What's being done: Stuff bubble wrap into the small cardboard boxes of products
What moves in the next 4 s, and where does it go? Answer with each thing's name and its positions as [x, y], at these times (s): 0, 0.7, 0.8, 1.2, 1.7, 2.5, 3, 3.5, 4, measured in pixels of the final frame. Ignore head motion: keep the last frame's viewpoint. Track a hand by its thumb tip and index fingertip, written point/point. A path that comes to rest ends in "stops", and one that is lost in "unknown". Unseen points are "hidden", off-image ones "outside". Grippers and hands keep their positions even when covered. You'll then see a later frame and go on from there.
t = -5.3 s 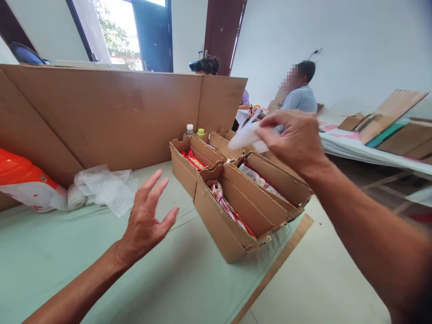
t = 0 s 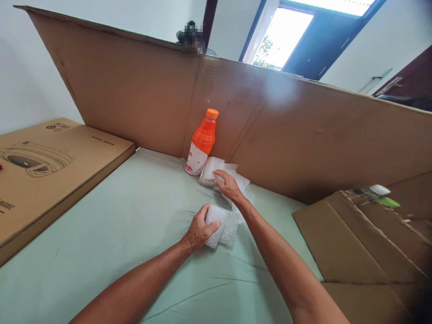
small cardboard box with red and white snack packets: [368, 306] [368, 306] [368, 306] [368, 306] [368, 306] [368, 306] outside outside [223, 303]
bunch of folded bubble wrap pieces: [221, 226] [221, 222] [222, 224] [237, 181] [228, 178] [236, 187] stops
left hand: [220, 224]/[215, 205] [217, 220]/[214, 205] [219, 222]/[216, 204] [215, 217]/[211, 201] [216, 219]/[215, 204] [236, 299]/[241, 271] outside outside/[158, 306] outside/[169, 284]
right hand: [218, 180]/[215, 171] [216, 227]/[222, 213] [218, 225]/[223, 214] [244, 181]/[251, 174] [228, 188]/[234, 177] outside outside outside outside

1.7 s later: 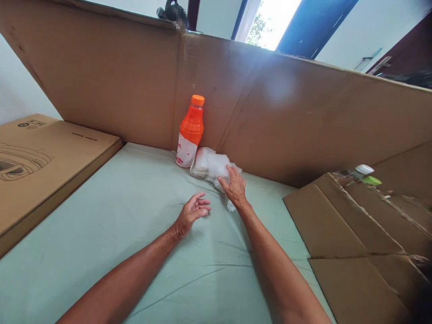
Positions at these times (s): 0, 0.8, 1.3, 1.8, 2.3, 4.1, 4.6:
small cardboard box with red and white snack packets: [368, 293] [368, 293] outside outside [217, 291] [161, 217] [162, 211]
bunch of folded bubble wrap pieces: [219, 167] [226, 175] [226, 175] [226, 175] [226, 175] hidden hidden
long bubble wrap strip: hidden hidden hidden hidden hidden [270, 170] [248, 252]
left hand: [207, 209]/[206, 194] [228, 281]/[233, 256] outside outside/[150, 297] outside/[160, 275] [137, 244]/[133, 235] [142, 241]/[133, 222]
right hand: [220, 178]/[225, 166] outside outside outside outside [280, 182]/[285, 167] [282, 257]/[270, 241]

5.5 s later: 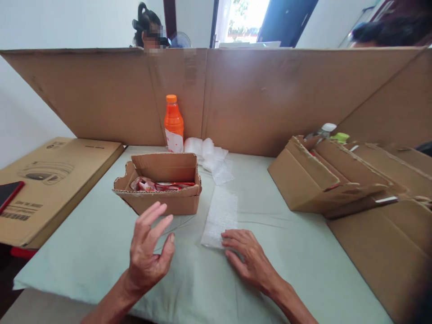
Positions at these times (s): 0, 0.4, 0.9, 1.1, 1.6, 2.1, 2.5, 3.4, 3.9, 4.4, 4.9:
long bubble wrap strip: [220, 218] [220, 219] [220, 213] [224, 217] [225, 216] [222, 217] [221, 217] [220, 228] [223, 229] [224, 229] [223, 253]
folded clear bubble wrap sheet: [209, 149] [209, 149] [209, 149] [209, 149] [222, 142] [251, 171] [251, 179] stops
left hand: [168, 232]/[174, 218] [156, 196]/[163, 180] [209, 244]/[221, 233] [220, 244]/[226, 228] [220, 250]/[227, 238] [215, 242]/[225, 236] [215, 242]/[227, 231] [203, 245]/[208, 221] [194, 245]/[208, 224] [205, 248]/[217, 242] [208, 259]/[217, 255]
right hand: [228, 250]/[221, 246] [233, 233]/[227, 232] [226, 182]/[221, 179] [219, 172]/[214, 167] [224, 154]/[228, 140] [257, 189]/[260, 182] [242, 215]/[237, 209] [228, 245]/[222, 236] [234, 249]/[227, 244] [232, 245]/[228, 237] [238, 279]/[231, 265]

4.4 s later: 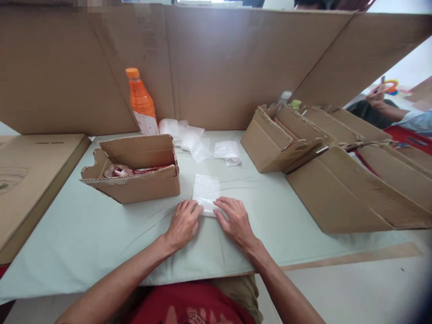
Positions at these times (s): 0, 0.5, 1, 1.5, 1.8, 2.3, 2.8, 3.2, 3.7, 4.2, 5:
small cardboard box with red and white snack packets: [135, 171] [135, 171] [135, 171] [135, 171] [135, 171] [135, 171] [135, 171] [135, 171] [178, 177] [166, 190] [62, 181]
long bubble wrap strip: [206, 195] [207, 215] [201, 227] [189, 228] [193, 236] [86, 122] [119, 154] [151, 171] stops
left hand: [193, 216]/[202, 209] [196, 224]/[203, 219] [193, 234]/[201, 224] [184, 234]/[176, 211] [192, 244]/[192, 214] [178, 210]/[184, 207] [179, 212]/[186, 206] [146, 214]/[153, 209] [155, 209]/[144, 189] [150, 235]/[120, 208] [96, 216]/[47, 207]
right hand: [214, 208]/[211, 202] [221, 231]/[215, 223] [214, 239]/[208, 229] [204, 231]/[199, 227] [200, 244]/[196, 229] [153, 138]/[158, 146] [147, 159]/[148, 161] [206, 177]/[204, 172] [205, 189]/[205, 181] [200, 194]/[203, 175] [149, 187]/[150, 167]

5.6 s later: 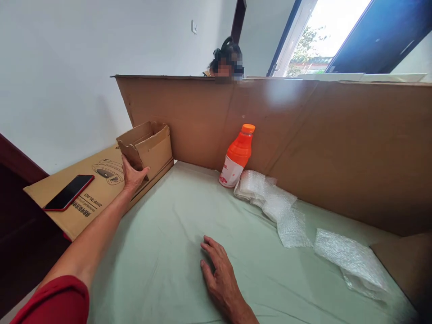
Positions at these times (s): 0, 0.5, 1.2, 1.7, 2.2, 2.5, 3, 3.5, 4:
small cardboard box with red and white snack packets: [146, 151] [177, 173] stops
small cardboard box with two red snack packets: [412, 274] [412, 274] [412, 274] [412, 274] [412, 274] outside outside outside [212, 247]
folded clear bubble wrap sheet: [351, 261] [351, 261] [351, 261] [342, 266] [317, 248] [301, 237] [304, 241] stops
left hand: [147, 168]/[122, 154] [169, 239]/[169, 224] outside outside unknown
right hand: [204, 262]/[199, 245] [195, 267]/[192, 254] outside [403, 313]/[377, 282] outside outside unknown

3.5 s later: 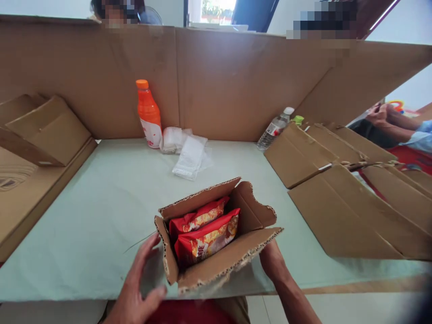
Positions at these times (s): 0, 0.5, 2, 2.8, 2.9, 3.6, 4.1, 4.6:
small cardboard box with two red snack packets: [213, 236] [148, 189] [154, 184] [168, 157] stops
folded clear bubble wrap sheet: [190, 157] [190, 157] [190, 157] [217, 189] [217, 191] [201, 226] [204, 223] [205, 231]
left hand: [164, 279]/[156, 241] [136, 213]/[127, 204] [145, 210]/[134, 202] [152, 211]/[146, 198] [158, 221]/[156, 206] [187, 239]/[191, 222] [189, 236]/[194, 220] [191, 252]/[198, 230]

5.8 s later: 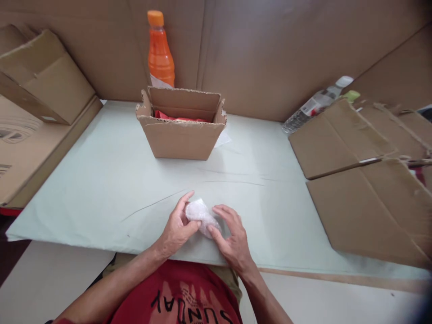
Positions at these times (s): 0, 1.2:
small cardboard box with two red snack packets: [182, 124] [169, 153]
folded clear bubble wrap sheet: [202, 216] [243, 135]
left hand: [201, 220]/[194, 193] [144, 178]/[158, 173]
right hand: [211, 225]/[211, 209] [248, 150]/[248, 140]

